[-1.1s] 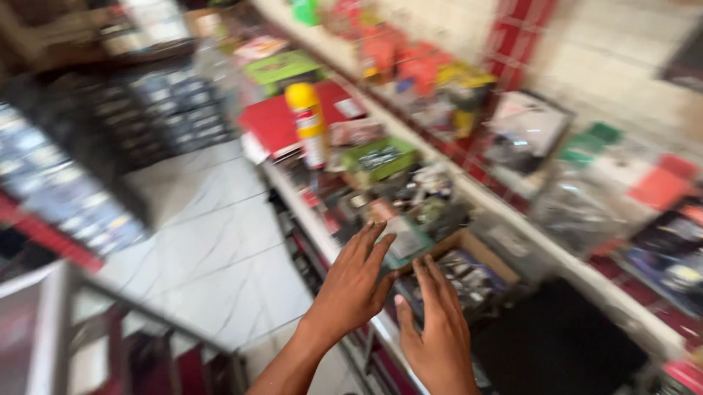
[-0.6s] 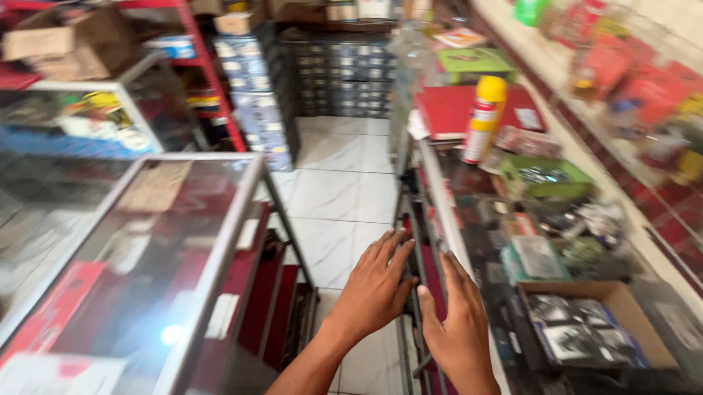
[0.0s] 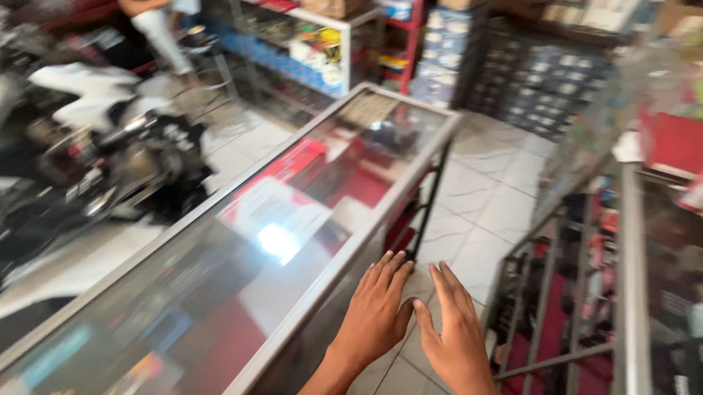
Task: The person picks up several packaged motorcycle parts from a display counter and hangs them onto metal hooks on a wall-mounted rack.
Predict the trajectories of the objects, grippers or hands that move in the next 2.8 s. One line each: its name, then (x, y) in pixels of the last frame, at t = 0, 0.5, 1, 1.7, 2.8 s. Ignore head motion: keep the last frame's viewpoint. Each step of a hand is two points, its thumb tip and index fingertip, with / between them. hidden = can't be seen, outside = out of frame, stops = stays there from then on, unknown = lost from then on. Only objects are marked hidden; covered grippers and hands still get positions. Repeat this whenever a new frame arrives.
left hand: (409, 300)/(407, 262) (249, 359)/(225, 323) outside outside unknown
right hand: (417, 303)/(434, 263) (258, 359)/(253, 312) outside/(141, 357) outside unknown

